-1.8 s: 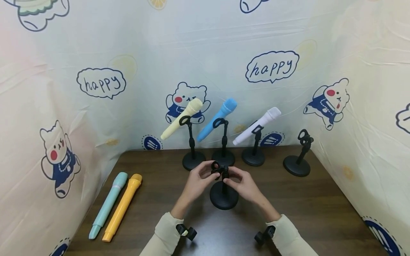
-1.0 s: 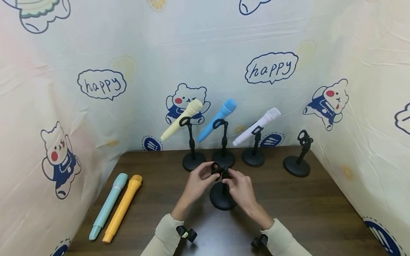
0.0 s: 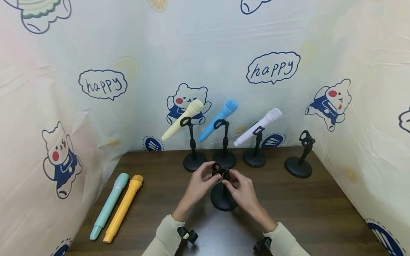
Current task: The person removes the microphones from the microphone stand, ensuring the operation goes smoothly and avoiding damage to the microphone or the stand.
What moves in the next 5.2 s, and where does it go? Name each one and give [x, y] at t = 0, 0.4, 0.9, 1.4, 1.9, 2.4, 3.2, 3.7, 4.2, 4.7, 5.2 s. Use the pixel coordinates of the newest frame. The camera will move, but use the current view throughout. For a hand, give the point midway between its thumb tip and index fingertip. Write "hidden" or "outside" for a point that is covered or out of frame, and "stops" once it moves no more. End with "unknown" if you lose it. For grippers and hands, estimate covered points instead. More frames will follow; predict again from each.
black microphone stand: [224, 188] [225, 187] [231, 186] [246, 182] [261, 176] [273, 169] [276, 166] [276, 165] [278, 164] stops
left hand: [213, 170] [213, 170] [218, 168] [224, 162] [237, 156] [245, 149] [255, 143] [254, 139] [252, 137] [252, 142] [250, 145]
right hand: [218, 178] [217, 184] [225, 182] [242, 177] [258, 170] [270, 165] [274, 161] [273, 160] [275, 160] stops

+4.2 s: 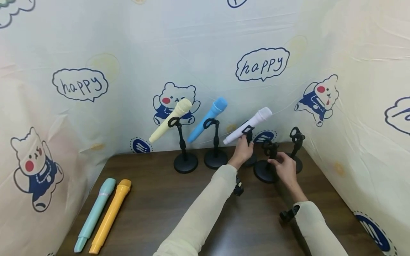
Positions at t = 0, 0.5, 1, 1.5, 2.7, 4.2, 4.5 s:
white microphone: [249, 125] [248, 128] [245, 130] [242, 136] [222, 143] [205, 156] [205, 156]
black microphone stand: [248, 148] [247, 151] [245, 155] [242, 160] [224, 170] [208, 183] [208, 182]
left hand: [243, 136] [243, 140] [242, 144] [239, 151] [219, 159] [203, 171] [198, 172]
right hand: [266, 158] [268, 157] [267, 156] [266, 155] [267, 154] [202, 179] [202, 179]

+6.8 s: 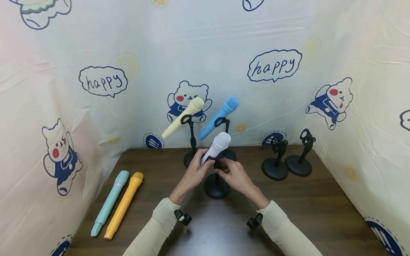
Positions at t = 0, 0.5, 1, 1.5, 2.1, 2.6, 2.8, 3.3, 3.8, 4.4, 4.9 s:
left hand: [207, 156] [204, 157] [203, 159] [202, 158] [203, 158] [196, 149] [199, 149] stops

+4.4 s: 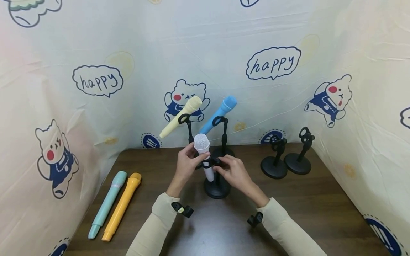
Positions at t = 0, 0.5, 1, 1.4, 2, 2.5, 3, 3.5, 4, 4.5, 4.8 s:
white microphone: [205, 156] [205, 156] [204, 153] [204, 151] [202, 149] [202, 146] [201, 144] [200, 142] [199, 139] [197, 135] [195, 133]
left hand: [200, 147] [199, 147] [198, 144] [197, 143] [196, 140] [195, 137] [195, 134] [194, 132] [192, 128] [191, 122] [189, 119]

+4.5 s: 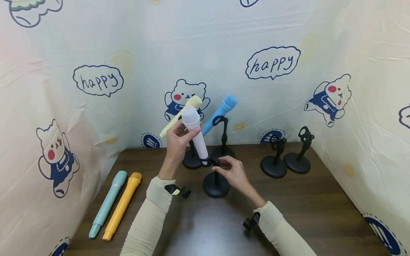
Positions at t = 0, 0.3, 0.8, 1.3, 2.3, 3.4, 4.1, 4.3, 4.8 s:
white microphone: [197, 134] [195, 132] [193, 128] [188, 126] [169, 136] [160, 159] [153, 181] [152, 186] [148, 195]
black microphone stand: [216, 177] [216, 177] [216, 177] [216, 177] [216, 177] [230, 174] [241, 168] [244, 166] [248, 162]
left hand: [191, 122] [189, 118] [185, 114] [179, 110] [164, 118] [160, 143] [155, 164] [152, 170] [145, 180]
right hand: [209, 165] [209, 165] [209, 164] [209, 165] [210, 170] [224, 165] [237, 160] [240, 158] [244, 155]

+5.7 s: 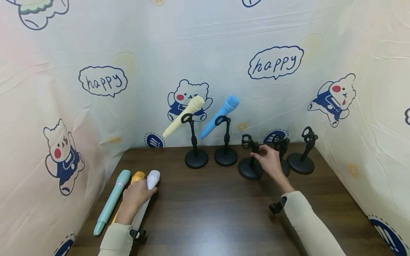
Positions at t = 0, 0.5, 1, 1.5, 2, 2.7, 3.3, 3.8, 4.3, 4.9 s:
blue microphone: [220, 116] [220, 116] [220, 116] [220, 116] [220, 116] [220, 116] [221, 117] [221, 121] [220, 126] [219, 141]
black microphone stand: [227, 142] [227, 142] [227, 142] [227, 142] [227, 142] [227, 142] [226, 143] [226, 150] [225, 157] [225, 172]
left hand: [144, 189] [141, 190] [141, 189] [139, 187] [158, 169] [196, 136] [210, 121] [213, 125] [211, 131] [211, 146]
right hand: [249, 152] [249, 150] [249, 149] [250, 148] [235, 156] [223, 145] [220, 138] [219, 144] [218, 151] [219, 166]

